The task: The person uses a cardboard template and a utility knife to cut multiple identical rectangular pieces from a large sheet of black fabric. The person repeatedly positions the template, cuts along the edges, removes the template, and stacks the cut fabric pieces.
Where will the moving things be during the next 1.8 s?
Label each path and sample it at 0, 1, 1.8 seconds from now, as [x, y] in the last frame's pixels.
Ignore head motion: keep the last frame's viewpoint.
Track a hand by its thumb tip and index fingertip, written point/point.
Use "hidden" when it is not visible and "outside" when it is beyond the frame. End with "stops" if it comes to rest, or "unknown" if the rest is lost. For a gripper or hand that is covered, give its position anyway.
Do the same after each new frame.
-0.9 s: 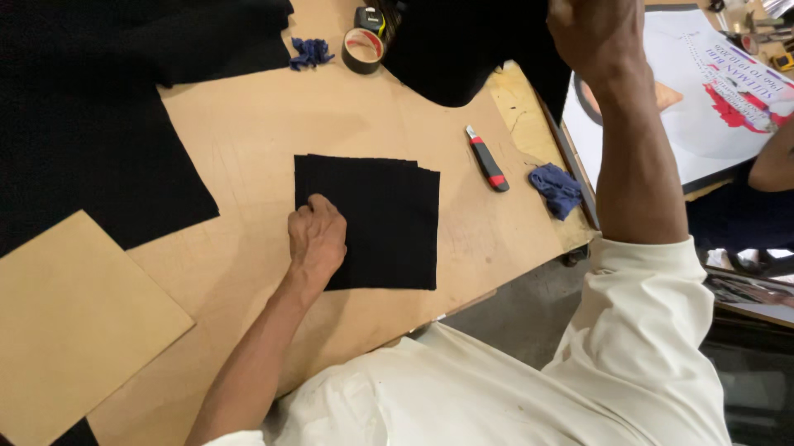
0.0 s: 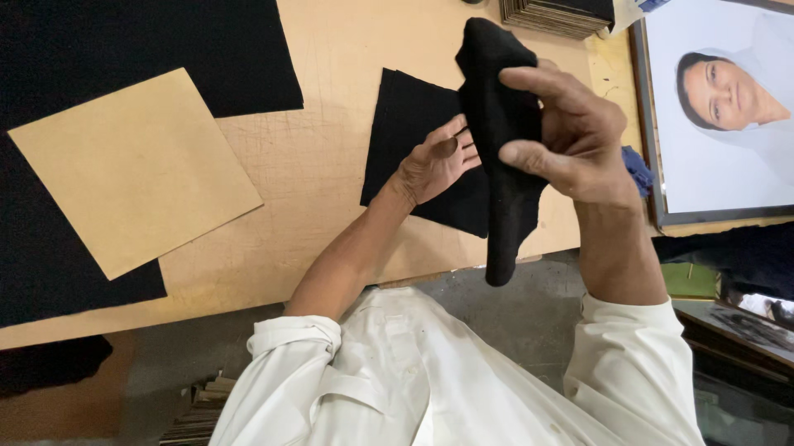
rectangular black fabric piece: [502, 139] [457, 153] [438, 158]
left hand: [452, 137]/[482, 113] [410, 156]/[406, 113] [389, 158]/[396, 109]
right hand: [512, 144]/[533, 80] [499, 192]/[508, 153] [574, 23]/[584, 14]

